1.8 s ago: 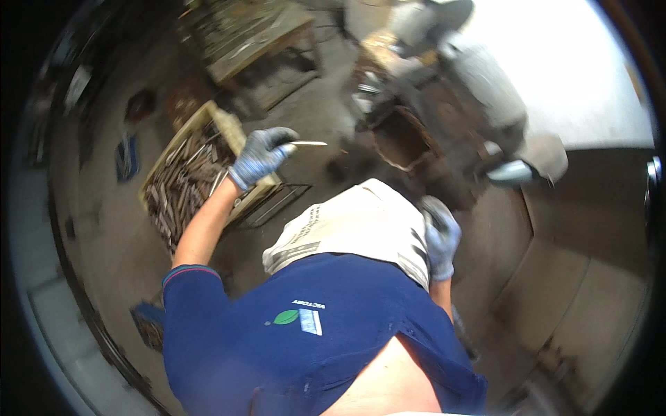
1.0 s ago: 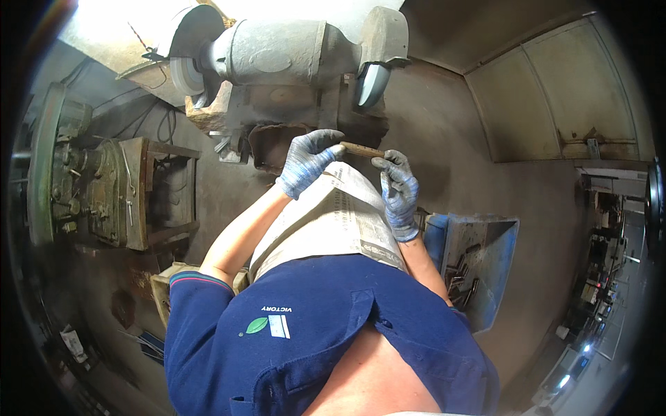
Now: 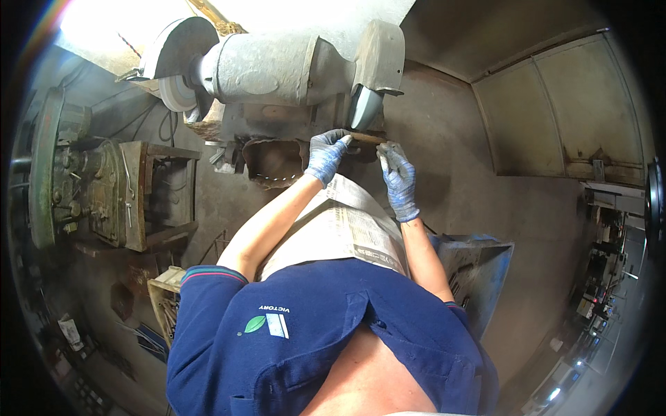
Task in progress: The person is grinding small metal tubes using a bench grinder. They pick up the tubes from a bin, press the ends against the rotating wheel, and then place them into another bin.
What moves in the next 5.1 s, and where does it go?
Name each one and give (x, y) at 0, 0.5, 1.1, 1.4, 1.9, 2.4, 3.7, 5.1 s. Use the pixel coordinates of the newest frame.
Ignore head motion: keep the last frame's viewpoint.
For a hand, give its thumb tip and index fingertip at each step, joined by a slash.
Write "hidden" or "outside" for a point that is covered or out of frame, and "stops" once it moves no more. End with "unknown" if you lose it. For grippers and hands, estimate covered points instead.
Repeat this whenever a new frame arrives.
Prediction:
small rusty metal tube: (364, 137) (344, 131) (345, 131) (339, 137) (357, 159) (357, 150) (352, 132) (376, 197)
left hand: (350, 136)/(354, 135) (331, 129)/(334, 130) (331, 125)/(335, 128) (322, 137)/(325, 136) (333, 148)/(333, 152) (336, 146)/(337, 144) (338, 130)/(341, 131) (350, 198)/(353, 189)
right hand: (378, 159)/(379, 148) (358, 149)/(359, 141) (359, 146)/(358, 138) (355, 157)/(356, 144) (362, 195)/(370, 171) (374, 173)/(372, 158) (372, 148)/(367, 141) (381, 236)/(393, 211)

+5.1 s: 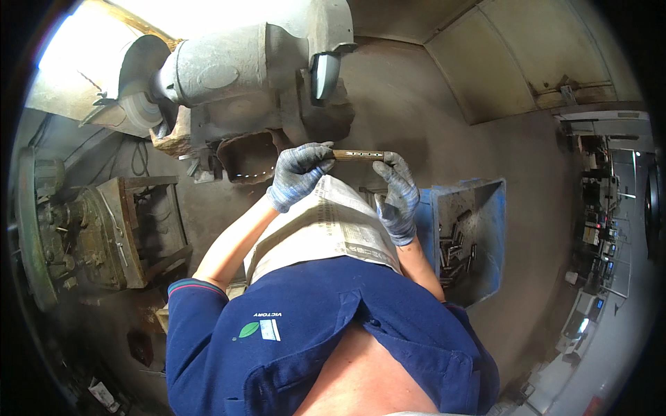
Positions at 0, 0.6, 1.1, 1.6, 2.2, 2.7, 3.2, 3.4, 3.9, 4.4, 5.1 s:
small rusty metal tube: hidden hidden hidden hidden (203, 317) (290, 187) (315, 172) (311, 172) (313, 166) (325, 140) (330, 109)
left hand: (332, 164)/(333, 155) (232, 199)/(232, 197) (197, 326)/(193, 321) (228, 311)/(220, 310) (206, 326)/(195, 319) (272, 207)/(271, 183) (312, 164)/(316, 160) (305, 161)/(311, 161) (293, 145)/(300, 144) (305, 147)/(305, 142) (313, 113)/(315, 110)
right hand: (372, 191)/(378, 165) (465, 228)/(468, 227) (386, 168)/(384, 159) (360, 164)/(355, 156) (367, 176)/(361, 167) (319, 203)/(309, 186) (321, 193)/(315, 185) (328, 187)/(325, 176) (336, 173)/(331, 166) (357, 150)/(346, 145) (351, 125)/(347, 115)

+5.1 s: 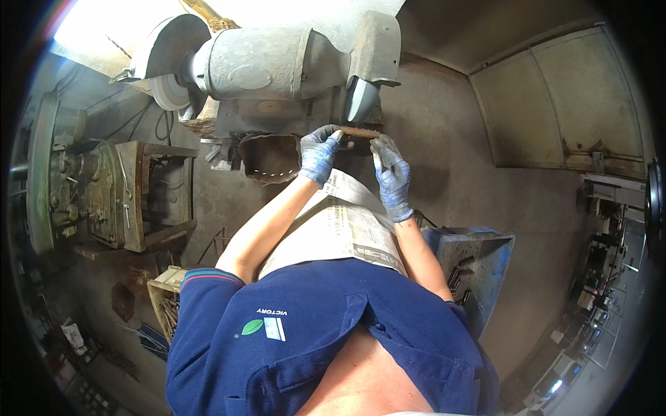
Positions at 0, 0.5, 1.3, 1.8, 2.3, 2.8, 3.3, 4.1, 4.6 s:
small rusty metal tube: (359, 132) (354, 128) (358, 127) (332, 125) (343, 157) (351, 147) (362, 129) (360, 127) (336, 122)
left hand: (341, 132)/(344, 129) (342, 127)/(345, 126) (342, 123)/(345, 124) (314, 125)/(317, 123) (317, 146)/(321, 154) (329, 147)/(332, 141) (346, 127)/(348, 126) (344, 123)/(347, 124) (322, 121)/(325, 121)
right hand: (376, 153)/(374, 142) (376, 146)/(374, 138) (377, 143)/(372, 138) (360, 142)/(351, 134) (363, 193)/(366, 169) (373, 176)/(371, 158) (383, 147)/(377, 139) (379, 140)/(373, 137) (361, 135)/(354, 130)

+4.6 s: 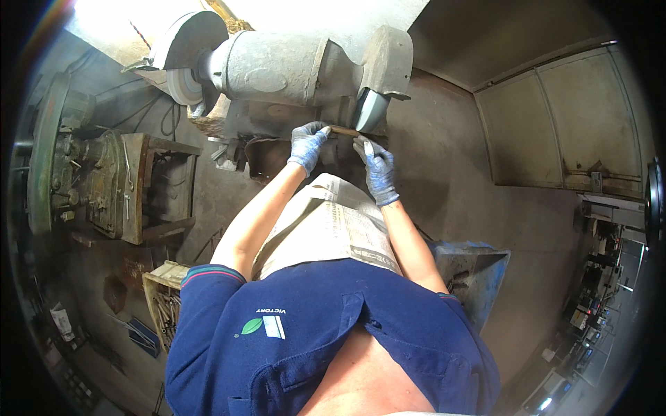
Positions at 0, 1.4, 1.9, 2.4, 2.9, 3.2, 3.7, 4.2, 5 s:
small rusty metal tube: hidden hidden hidden hidden (223, 264) (291, 224) (332, 194) (348, 179) (358, 153)
left hand: (330, 129)/(333, 129) (260, 212)/(258, 214) (183, 311)/(181, 307) (210, 306)/(207, 300) (213, 270)/(204, 252) (280, 229)/(279, 205) (317, 198)/(320, 186) (331, 179)/(336, 171) (337, 155)/(338, 147)
right hand: (367, 145)/(360, 140) (435, 251)/(440, 243) (357, 211)/(353, 202) (359, 209)/(356, 200) (302, 270)/(286, 246) (297, 250)/(289, 237) (353, 220)/(352, 202) (356, 199)/(357, 189) (379, 171)/(372, 163)

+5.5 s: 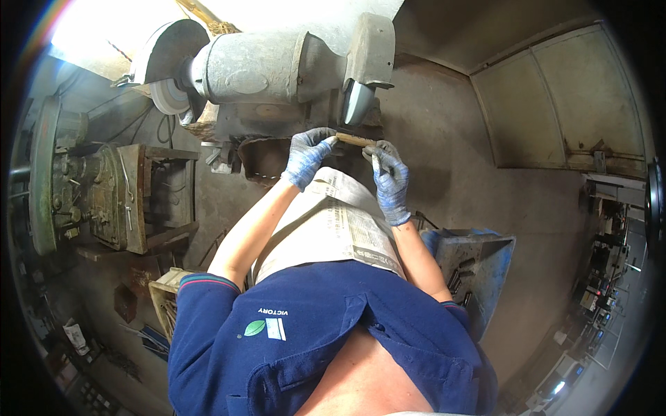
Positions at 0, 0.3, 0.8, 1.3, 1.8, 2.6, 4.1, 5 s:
small rusty metal tube: (355, 139) (357, 135) (342, 129) (362, 132) (329, 125) (346, 155) (352, 129) (337, 125)
left hand: (335, 139)/(338, 135) (339, 134)/(343, 132) (328, 126)/(330, 125) (346, 128)/(348, 128) (312, 127)/(315, 124) (319, 150)/(323, 148) (338, 126)/(342, 128) (322, 120)/(324, 124)
right hand: (374, 157)/(369, 149) (375, 154)/(371, 145) (364, 144)/(360, 138) (383, 142)/(374, 143) (354, 143)/(345, 136) (364, 191)/(366, 168) (373, 146)/(369, 139) (359, 140)/(354, 134)

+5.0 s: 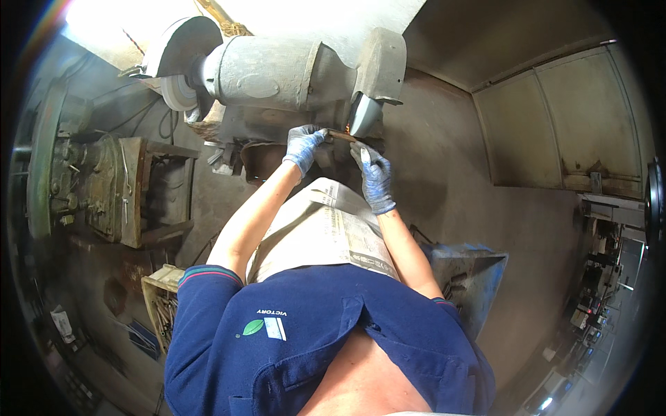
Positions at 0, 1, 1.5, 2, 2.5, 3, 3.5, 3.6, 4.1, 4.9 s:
small rusty metal tube: (341, 135) (432, 252) hidden hidden hidden hidden hidden hidden hidden hidden
small rusty metal tube: hidden hidden hidden hidden hidden (191, 286) (296, 201) (308, 196) (340, 175) (364, 145)
left hand: (327, 129)/(329, 133) (321, 188)/(322, 184) (280, 185)/(283, 185) (183, 307)/(180, 304) (201, 313)/(198, 309) (192, 293)/(186, 285) (293, 208)/(292, 192) (297, 200)/(299, 184) (320, 172)/(322, 167) (352, 142)/(354, 143)
right hand: (362, 152)/(357, 145) (421, 276)/(432, 266) (432, 252)/(436, 242) (349, 204)/(344, 200) (342, 206)/(339, 202) (337, 217)/(330, 207) (314, 213)/(306, 206) (329, 208)/(322, 200) (356, 196)/(353, 188) (382, 163)/(380, 155)

